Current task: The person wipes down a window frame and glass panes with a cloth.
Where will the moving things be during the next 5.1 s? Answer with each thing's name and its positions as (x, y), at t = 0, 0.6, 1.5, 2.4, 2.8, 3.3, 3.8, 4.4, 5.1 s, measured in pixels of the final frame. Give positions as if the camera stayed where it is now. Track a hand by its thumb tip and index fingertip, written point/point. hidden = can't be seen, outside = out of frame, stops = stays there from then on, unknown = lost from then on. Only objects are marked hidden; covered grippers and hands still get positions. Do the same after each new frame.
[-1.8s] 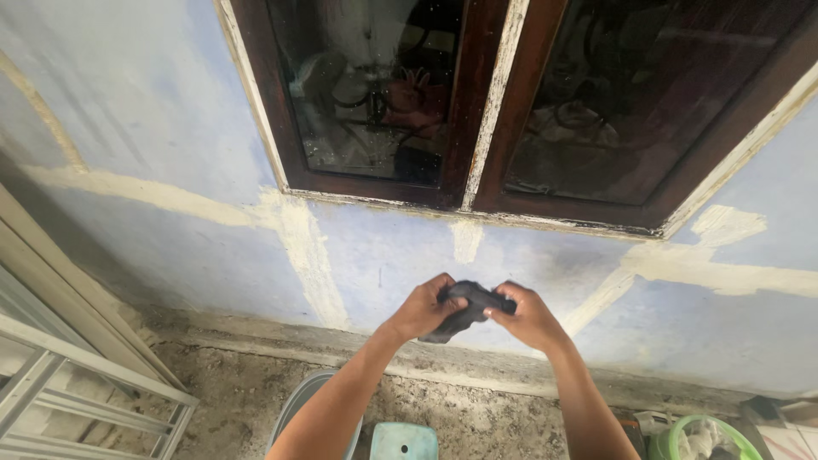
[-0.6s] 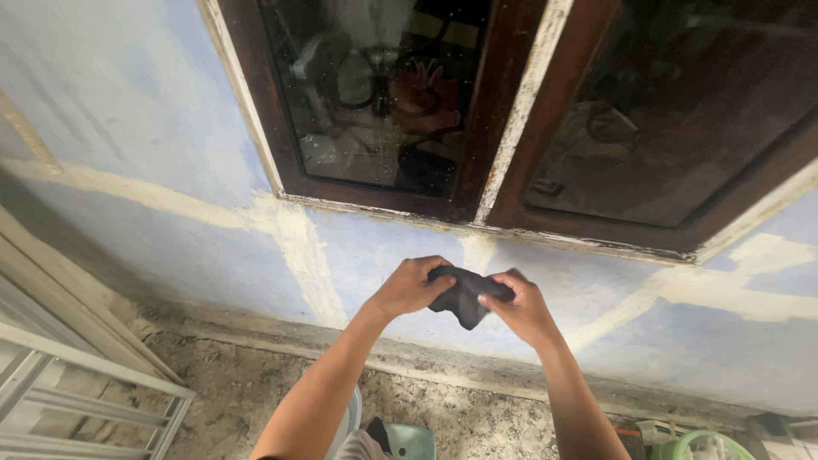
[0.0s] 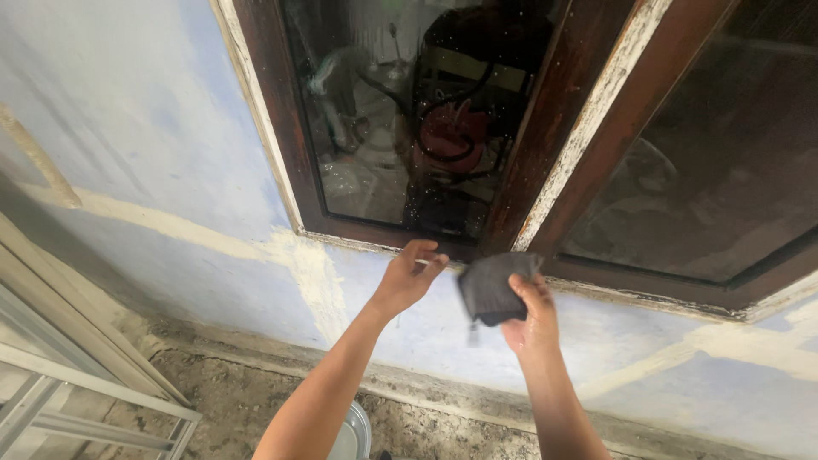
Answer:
dark gray cloth: (495, 287) (440, 120) (411, 135) (382, 181) (360, 124) (359, 167) outside outside outside
left hand: (444, 259)/(435, 251) (349, 194)/(336, 175) (331, 176)/(312, 153) (326, 197)/(314, 174) (322, 198)/(313, 175) (319, 198)/(315, 172) (288, 114)/(280, 73) (284, 84)/(264, 33) (287, 19)/outside
right hand: (510, 284)/(512, 265) (421, 167)/(432, 118) (427, 161)/(395, 144) (387, 214)/(366, 186) (367, 156)/(334, 138) (371, 189)/(343, 170) (356, 28)/outside outside outside

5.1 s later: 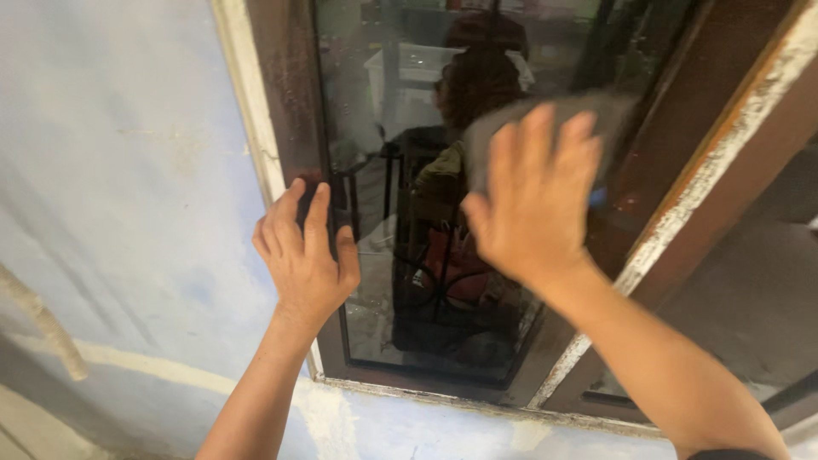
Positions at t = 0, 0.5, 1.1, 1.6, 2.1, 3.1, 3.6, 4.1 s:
dark gray cloth: (543, 138) (532, 72) (393, 64) (393, 272) (396, 207) (462, 243) (458, 6) hidden
left hand: (341, 229)/(322, 189) (338, 227)/(307, 185) (326, 237)/(308, 192) (309, 262)/(307, 219) (315, 275)/(318, 231) (322, 170)/(296, 110) (314, 127)/(283, 52) (304, 118)/(287, 58)
right hand: (468, 201)/(505, 135) (477, 161)/(490, 77) (389, 167)/(334, 110) (408, 302)/(373, 282) (398, 258)/(369, 228) (455, 279)/(434, 240) (415, 149)/(403, 75) outside

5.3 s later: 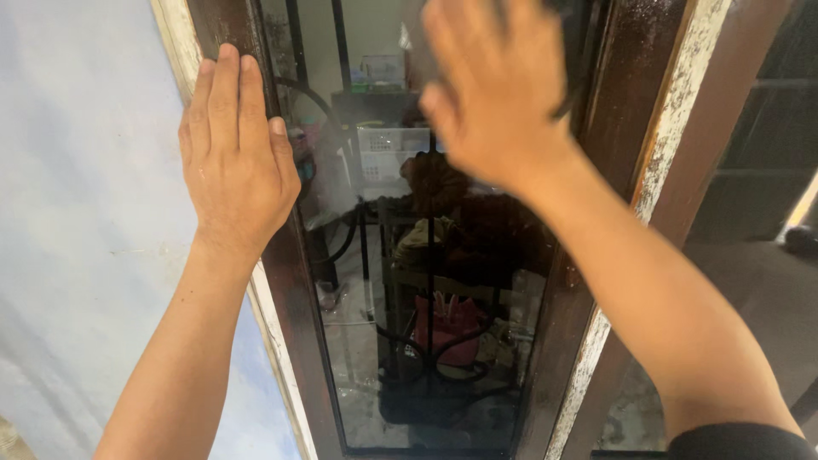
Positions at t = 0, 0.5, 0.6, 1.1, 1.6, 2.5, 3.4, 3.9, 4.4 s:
dark gray cloth: (476, 32) (401, 74) (387, 81) (322, 118) (374, 327) (476, 381) (530, 358) (641, 147) outside
left hand: (269, 122)/(244, 68) (250, 123)/(232, 71) (254, 123)/(232, 74) (227, 158)/(228, 103) (283, 275)/(287, 231) (405, 400)/(420, 371) (523, 350)/(529, 328) (606, 184)/(634, 144) outside
right hand: (431, 91)/(440, 11) (422, 82)/outside unknown

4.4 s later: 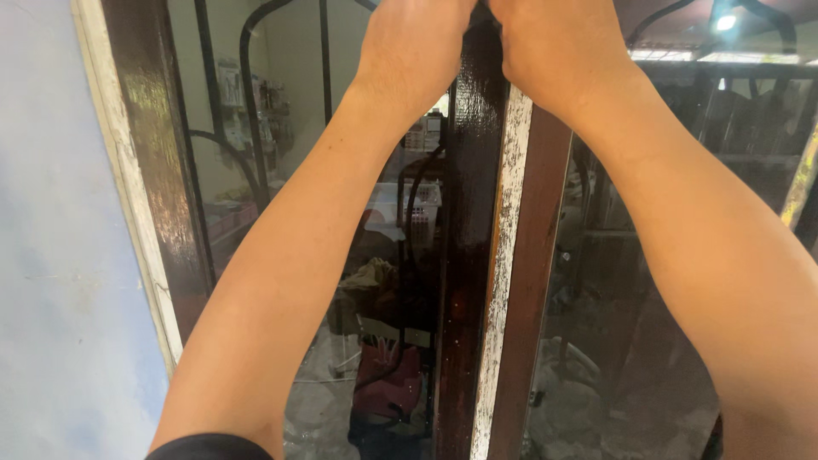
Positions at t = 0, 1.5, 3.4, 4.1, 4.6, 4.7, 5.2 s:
dark gray cloth: (482, 15) outside hidden (429, 303) (425, 441) (425, 458) outside
left hand: (451, 26)/(466, 9) outside outside (411, 330)/(417, 318) outside/(410, 456) outside outside
right hand: (516, 29)/(505, 13) outside outside (444, 326)/(437, 312) outside outside outside

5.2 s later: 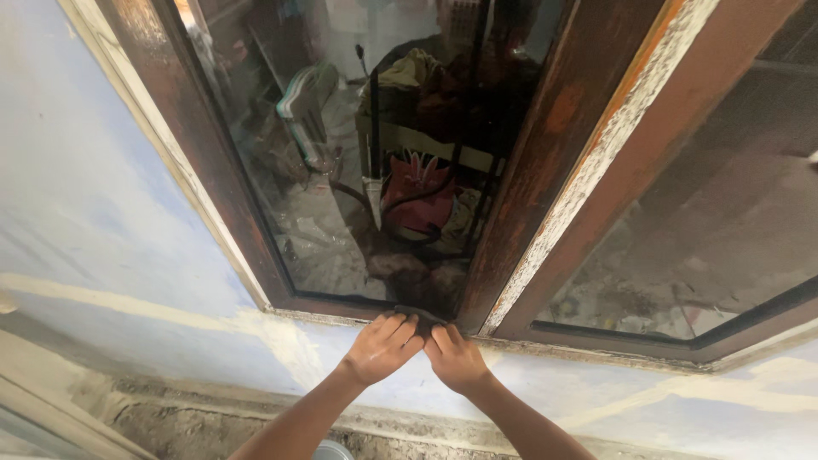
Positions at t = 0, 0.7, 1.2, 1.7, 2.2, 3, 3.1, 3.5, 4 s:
dark gray cloth: (423, 321) (364, 314) (422, 302) (332, 290) (324, 209) (412, 216) (400, 179) (316, 269) (170, 89)
left hand: (410, 344)/(413, 338) (358, 340)/(361, 329) (418, 332)/(418, 326) (332, 317)/(333, 307) (304, 233)/(299, 219) (391, 246)/(397, 225) (380, 211)/(385, 186) (300, 293)/(297, 272) (158, 141)/(143, 105)
right hand: (436, 351)/(434, 346) (380, 340)/(381, 336) (437, 328)/(429, 308) (354, 313)/(349, 301) (344, 230)/(327, 213) (436, 233)/(426, 223) (427, 200)/(414, 187) (342, 295)/(345, 295) (222, 131)/(178, 100)

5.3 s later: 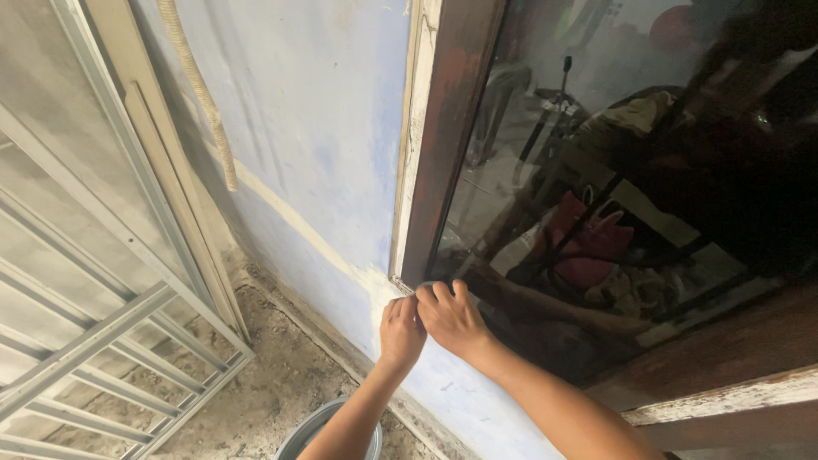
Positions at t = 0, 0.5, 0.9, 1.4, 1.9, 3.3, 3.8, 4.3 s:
dark gray cloth: (427, 289) (469, 328) (524, 362) (567, 406) (560, 405) hidden hidden hidden
left hand: (416, 315)/(418, 302) (464, 347)/(467, 334) (510, 382)/(506, 384) (555, 425)/(546, 425) (537, 410)/(557, 395) unknown
right hand: (429, 311)/(431, 312) (480, 347)/(480, 342) (528, 385)/(530, 384) (572, 433)/(575, 433) (569, 433)/(571, 409) unknown

